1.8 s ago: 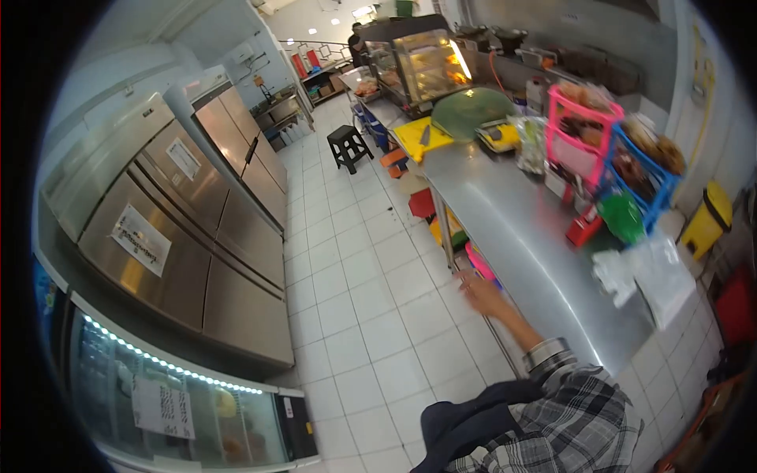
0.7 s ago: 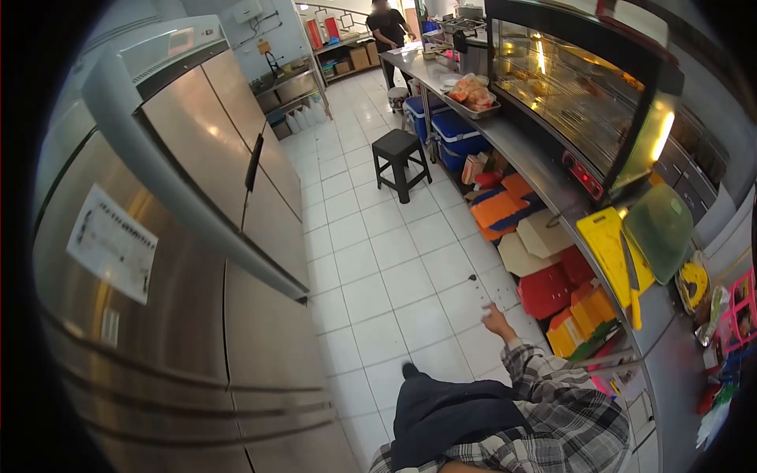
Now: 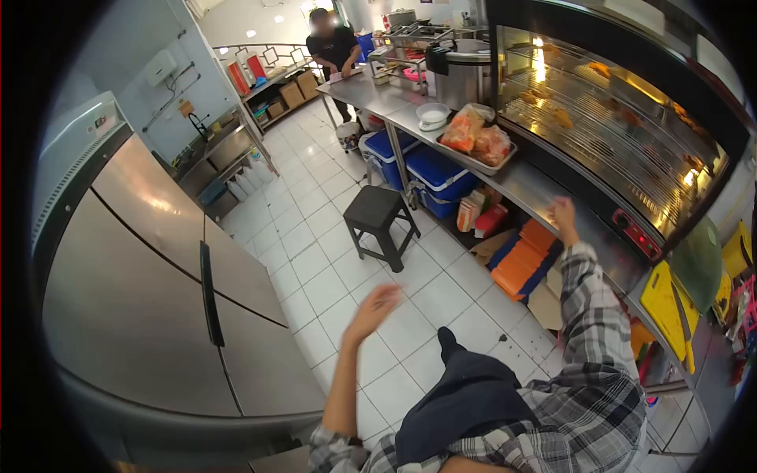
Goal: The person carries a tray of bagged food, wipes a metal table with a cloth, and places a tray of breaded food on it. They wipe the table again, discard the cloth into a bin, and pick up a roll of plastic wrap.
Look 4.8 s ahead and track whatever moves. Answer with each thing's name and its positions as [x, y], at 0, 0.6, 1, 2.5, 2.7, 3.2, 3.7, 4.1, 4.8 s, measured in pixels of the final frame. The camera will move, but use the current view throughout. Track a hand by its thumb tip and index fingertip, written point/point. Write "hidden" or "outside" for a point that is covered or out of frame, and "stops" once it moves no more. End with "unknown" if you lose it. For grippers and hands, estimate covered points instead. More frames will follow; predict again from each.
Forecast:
metal tray of bagged raw meat: [475, 140] [475, 140] [475, 140] [462, 151] [423, 156] [309, 180] [294, 193] [382, 161] [494, 162]
left hand: [400, 301]/[402, 291] [460, 180]/[461, 166] [449, 135]/[454, 124] [431, 142]/[436, 148] [388, 158]/[394, 162] [272, 178]/[278, 187] [259, 194]/[266, 205] [342, 146]/[349, 157] [429, 119]/[434, 119]
right hand: [554, 199]/[554, 193] [525, 133]/[526, 138] [629, 124]/[638, 137] [510, 145]/[510, 149] [464, 138]/[468, 141] [338, 158]/[343, 162] [326, 167]/[333, 167] [425, 148]/[433, 150] [532, 153]/[539, 160]

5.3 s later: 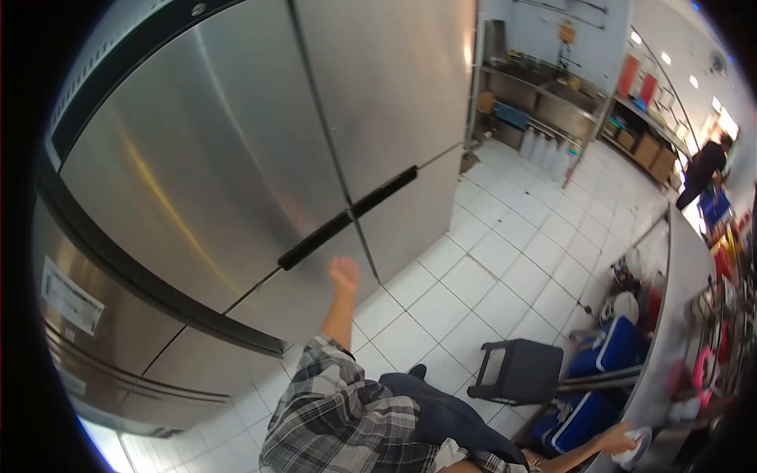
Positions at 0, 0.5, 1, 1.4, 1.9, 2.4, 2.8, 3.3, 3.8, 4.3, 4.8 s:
metal tray of bagged raw meat: hidden hidden hidden outside outside outside [569, 309] [582, 175] [612, 136] [649, 136] [677, 150]
left hand: [330, 257]/[342, 255] [291, 233]/[315, 228] [295, 245]/[318, 242] [400, 304]/[406, 307] [584, 469]/[591, 467] [570, 437]/[569, 440] [541, 302]/[546, 306] [519, 196]/[521, 204] [546, 154]/[547, 165] [608, 139]/[608, 147] [642, 154]/[642, 158]
right hand: [632, 419]/[640, 431] [635, 310]/[654, 310] [632, 282]/[651, 279] unknown

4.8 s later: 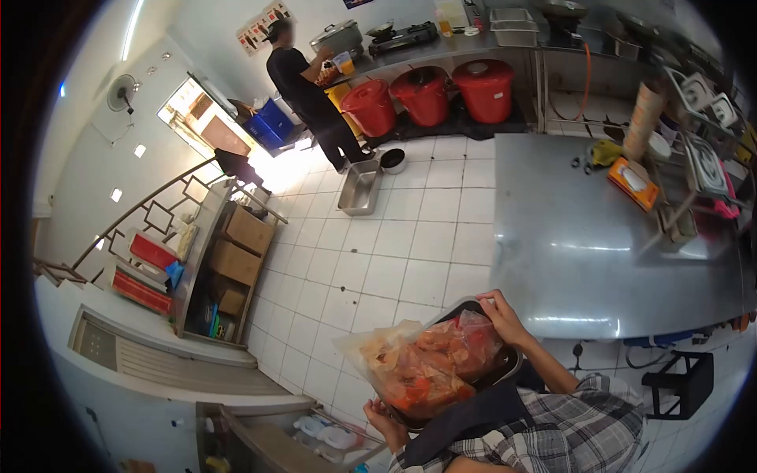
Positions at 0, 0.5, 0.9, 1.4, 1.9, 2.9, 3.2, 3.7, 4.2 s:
metal tray of bagged raw meat: [440, 364] [424, 168] [451, 91] [465, 43] [517, 37] [558, 27] [558, 27] hidden hidden
yellow and gray cloth: [604, 153] [604, 153] [604, 153] [604, 153] [604, 153] [604, 153] [604, 153] [604, 153] [606, 176]
left hand: [362, 395]/[376, 393] [369, 220]/[381, 226] [409, 152]/[418, 156] [443, 93]/[450, 98] [511, 68]/[514, 76] [556, 53]/[554, 59] [552, 45]/[550, 50] [592, 87]/[598, 88] [604, 180]/[614, 184]
right hand: [479, 297]/[478, 293] [491, 209]/[492, 211] [510, 144]/[510, 149] [517, 95]/[518, 100] [562, 99]/[565, 106] [574, 65]/[576, 71] [565, 58]/[571, 65] [563, 106]/[569, 115] [488, 151]/[485, 159]

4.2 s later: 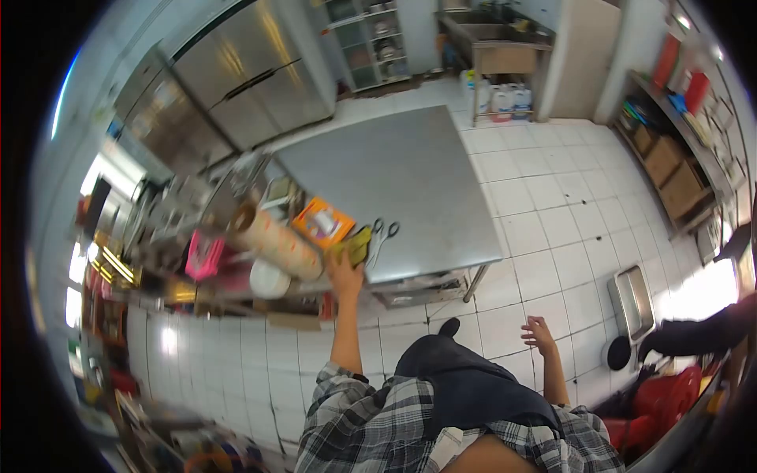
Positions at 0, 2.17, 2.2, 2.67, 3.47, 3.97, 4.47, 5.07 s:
yellow and gray cloth: [354, 247] [714, 177] [715, 179] [729, 197] [719, 204] [725, 195] [727, 190] [720, 173]
smartphone in a tan case: hidden [729, 170] [729, 170] [727, 181] [723, 161] [714, 149] stops
left hand: [355, 260]/[343, 246] [700, 170]/[698, 170] [701, 170]/[698, 171] [719, 202]/[717, 195] [709, 174]/[703, 173] [700, 154]/[692, 154] stops
right hand: [528, 316]/[528, 315] [711, 180]/[711, 179] [712, 181]/[713, 180] [725, 198]/[725, 198] [717, 208]/[721, 207] [722, 194]/[726, 196] [722, 189]/[725, 188] [716, 172]/[716, 168]

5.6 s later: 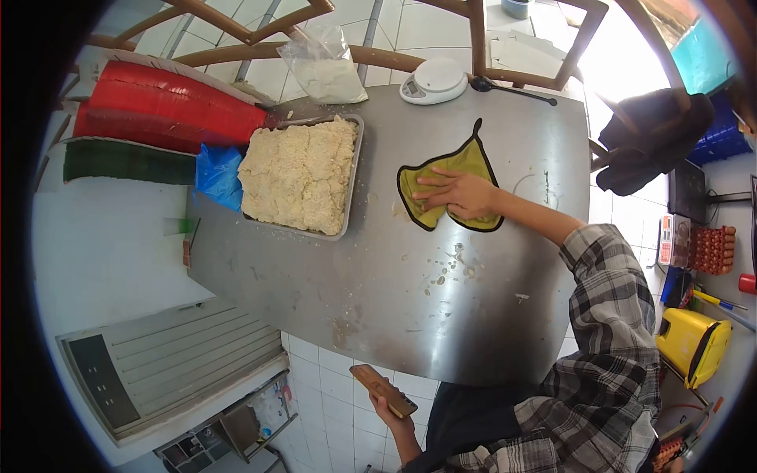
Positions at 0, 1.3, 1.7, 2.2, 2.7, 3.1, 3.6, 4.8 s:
yellow and gray cloth: [452, 189] [473, 267] [414, 356] [536, 292] [397, 346] [451, 175] [370, 249] [285, 264]
smartphone in a tan case: [383, 390] [380, 410] [370, 438] [356, 443] [345, 428] [346, 423] [341, 426] [288, 339]
left hand: [381, 394]/[372, 379] [377, 411]/[374, 391] [365, 436]/[364, 414] [349, 439]/[352, 420] [339, 428]/[342, 407] [343, 426]/[345, 409] [335, 430]/[338, 413] [303, 341]/[283, 313]
right hand: [454, 200]/[426, 206] [476, 261]/[452, 246] [416, 359]/[397, 350] [548, 282]/[557, 259] [403, 341]/[382, 331] [459, 161]/[454, 132] [369, 243]/[353, 224] [363, 290]/[364, 278]

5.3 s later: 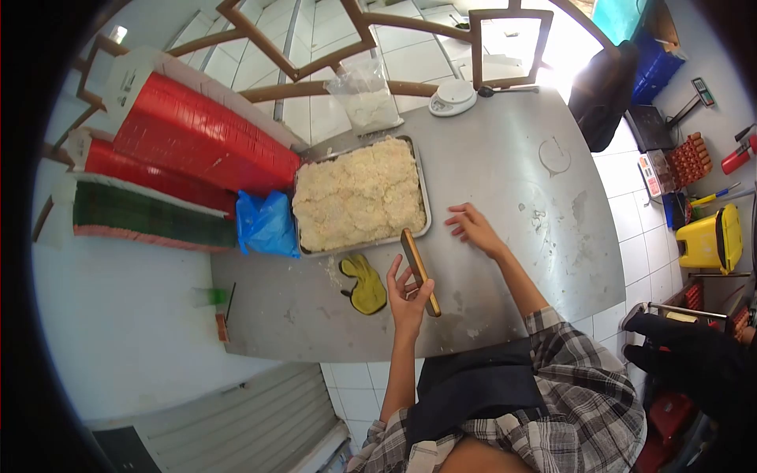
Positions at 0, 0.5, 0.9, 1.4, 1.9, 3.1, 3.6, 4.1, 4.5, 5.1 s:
yellow and gray cloth: [363, 285] [363, 285] [363, 285] [363, 285] [363, 285] [363, 285] [363, 285] [363, 285] [397, 268] [421, 154]
smartphone in a tan case: [420, 273] [354, 147] [325, 119] stops
metal tray of breaded food: [360, 196] [360, 196] [360, 196] [366, 194] [367, 204] [537, 217] [544, 219] [539, 203] stops
left hand: [431, 278]/[400, 255] [365, 148]/[338, 133] [336, 121]/[314, 113] [301, 155]/[298, 158] [285, 192]/[301, 202] [506, 112]/[511, 126] [315, 190]/[302, 186] [296, 317]/[288, 313] [290, 177]/[289, 169] [342, 102]/[344, 109]
right hand: [457, 209]/[451, 208] [487, 154]/[478, 157] [433, 186]/[433, 179] [423, 186]/[427, 174] [427, 174]/[435, 169] [598, 265]/[586, 272] [581, 269]/[575, 276] [367, 263]/[366, 238] [411, 259]/[409, 234] [436, 141]/[438, 120]

